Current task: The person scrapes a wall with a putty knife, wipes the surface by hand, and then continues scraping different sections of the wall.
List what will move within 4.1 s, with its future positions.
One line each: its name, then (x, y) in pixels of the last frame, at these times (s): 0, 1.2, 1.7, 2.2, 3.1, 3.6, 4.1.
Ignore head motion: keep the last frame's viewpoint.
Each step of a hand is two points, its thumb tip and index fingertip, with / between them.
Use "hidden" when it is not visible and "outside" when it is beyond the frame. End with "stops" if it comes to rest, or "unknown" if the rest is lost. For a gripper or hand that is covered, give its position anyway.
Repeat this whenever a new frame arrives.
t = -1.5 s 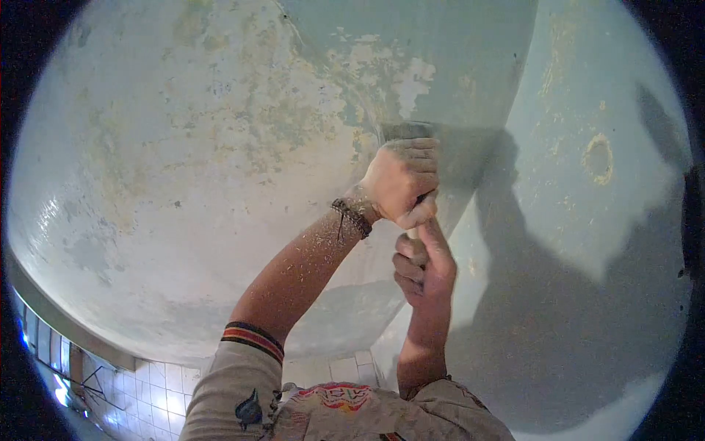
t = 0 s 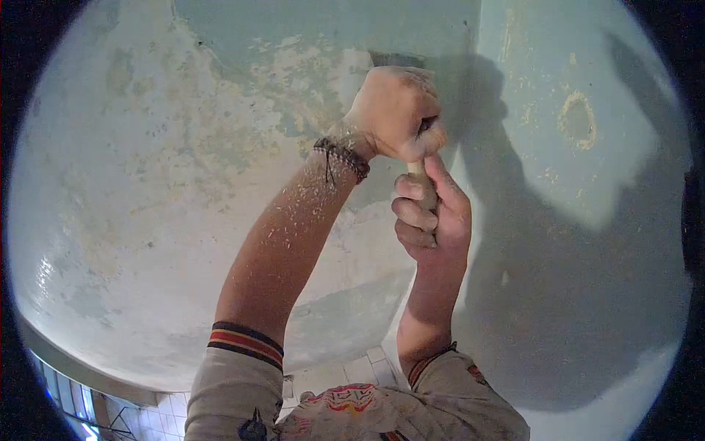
putty knife with pale handle: (412, 143) (435, 146) (434, 149) (410, 184) (407, 123) (399, 95) (373, 137)
left hand: (426, 144)/(411, 130) (444, 142)/(431, 128) (442, 139)/(426, 132) (428, 164)/(416, 153) (425, 113)/(408, 104) (417, 81)/(397, 74) (394, 108)/(371, 97)
right hand: (431, 166)/(416, 162) (454, 159)/(439, 156) (450, 162)/(433, 160) (427, 188)/(415, 186) (432, 131)/(417, 141) (426, 105)/(413, 124) (401, 131)/(383, 148)

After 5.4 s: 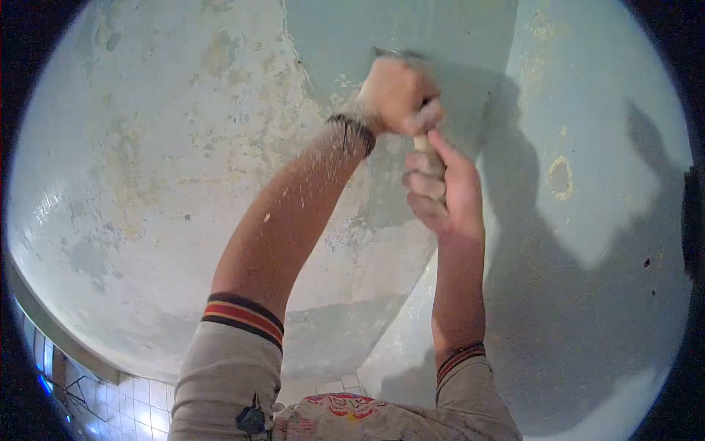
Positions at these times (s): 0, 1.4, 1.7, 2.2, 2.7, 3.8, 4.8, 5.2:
putty knife with pale handle: (419, 128) (380, 371) (398, 322) (418, 305) (441, 279) (422, 199) (411, 217) (410, 219)
left hand: (436, 114)/(418, 105) (246, 413)/(240, 413) (309, 372)/(307, 363) (400, 179)/(397, 125) (413, 136)/(420, 86) (435, 193)/(427, 182) (423, 211)/(417, 197) (419, 212)/(418, 203)
right hand: (435, 134)/(426, 145) (380, 376)/(381, 374) (395, 338)/(400, 326) (402, 325)/(420, 301) (438, 290)/(443, 271) (430, 213)/(418, 200) (417, 227)/(407, 215) (415, 232)/(408, 217)

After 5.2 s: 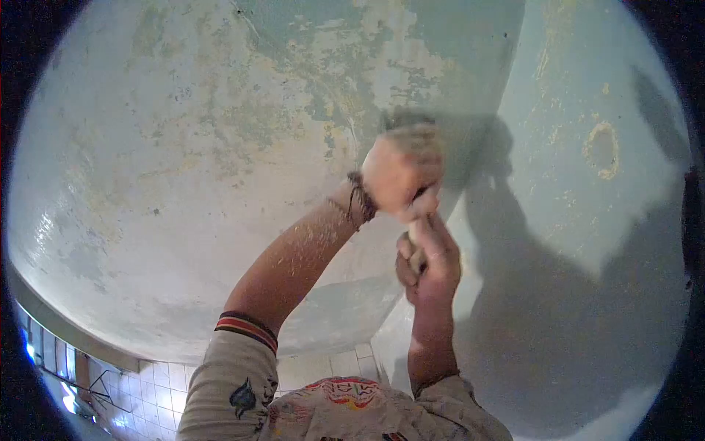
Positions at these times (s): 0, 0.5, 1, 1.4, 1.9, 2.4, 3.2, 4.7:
putty knife with pale handle: (415, 201) (422, 219) (416, 209) (418, 193) (412, 135) (394, 94) (374, 104) (330, 119)
left hand: (428, 191)/(426, 179) (430, 209)/(430, 197) (434, 196)/(430, 181) (439, 178)/(432, 161) (427, 114)/(422, 97) (414, 84)/(396, 68) (397, 82)/(377, 65) (350, 91)/(338, 77)
right hand: (421, 220)/(413, 197) (428, 237)/(418, 216) (427, 220)/(412, 208) (432, 202)/(416, 190) (423, 146)/(408, 132) (408, 110)/(390, 105) (383, 117)/(373, 106) (329, 124)/(323, 120)

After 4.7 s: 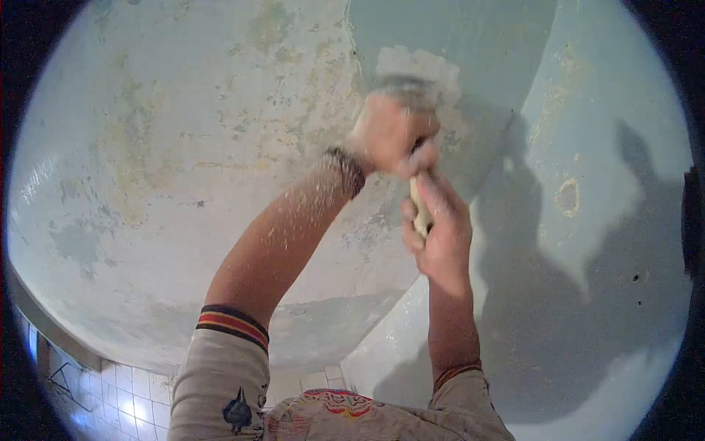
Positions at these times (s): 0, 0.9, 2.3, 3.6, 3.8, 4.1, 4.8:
putty knife with pale handle: (415, 163) (405, 129) (394, 198) (399, 145) (403, 111) (390, 98) (386, 77)
left hand: (430, 147)/(418, 134) (418, 118)/(408, 104) (399, 186)/(399, 173) (417, 125)/(409, 111) (417, 99)/(409, 88) (403, 86)/(401, 76) (398, 64)/(394, 53)
right hand: (428, 169)/(409, 162) (419, 142)/(400, 129) (404, 211)/(391, 196) (411, 150)/(397, 139) (415, 128)/(399, 120) (401, 110)/(384, 102) (398, 84)/(377, 83)

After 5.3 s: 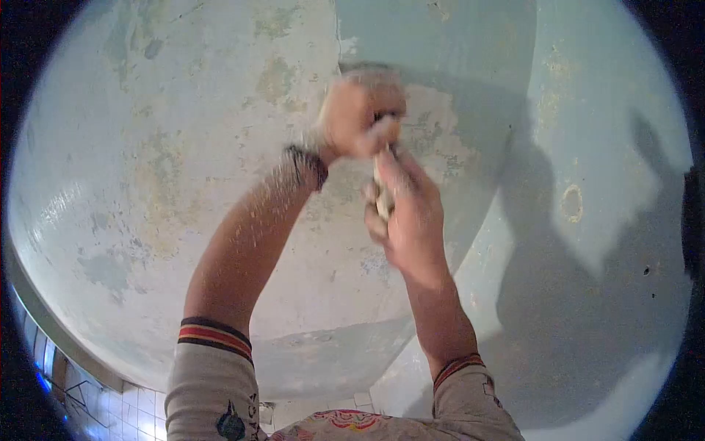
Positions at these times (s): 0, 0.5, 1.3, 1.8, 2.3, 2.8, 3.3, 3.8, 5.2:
putty knife with pale handle: (378, 146) (382, 152) (383, 82) (385, 133) (379, 323) (441, 306) (469, 227) (473, 224) (487, 197)
left hand: (392, 122)/(388, 109) (397, 123)/(395, 115) (396, 58)/(390, 59) (397, 117)/(394, 107) (378, 325)/(386, 307) (376, 345)/(379, 333) (480, 229)/(477, 215) (483, 213)/(480, 204) (500, 185)/(490, 177)
right hand: (385, 146)/(370, 143) (391, 151)/(374, 149) (391, 83)/(374, 88) (395, 143)/(380, 146) (387, 338)/(380, 328) (436, 326)/(444, 305) (458, 250)/(474, 233) (488, 237)/(474, 215) (503, 205)/(488, 189)

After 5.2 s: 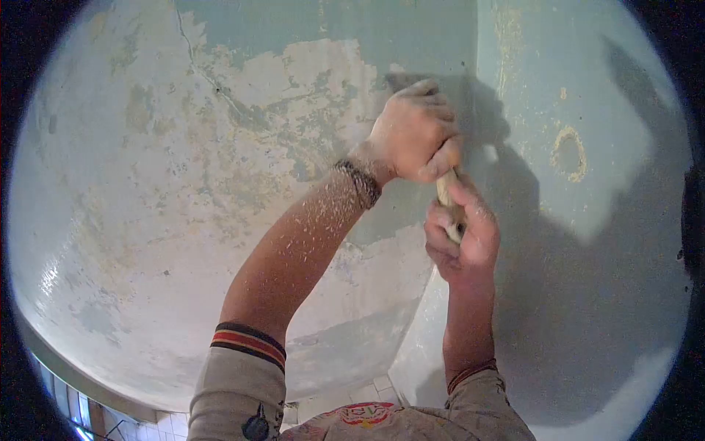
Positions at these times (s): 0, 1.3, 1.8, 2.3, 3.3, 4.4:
putty knife with pale handle: (438, 165) (440, 154) (422, 190) (425, 141) (450, 125) (373, 121)
left hand: (455, 145)/(440, 137) (447, 145)/(432, 136) (435, 162)/(419, 152) (439, 126)/(419, 118) (459, 112)/(439, 104) (387, 99)/(365, 90)
right hand: (460, 174)/(439, 154) (455, 173)/(431, 159) (441, 199)/(417, 180) (450, 157)/(421, 142) (471, 145)/(443, 131) (392, 139)/(370, 118)

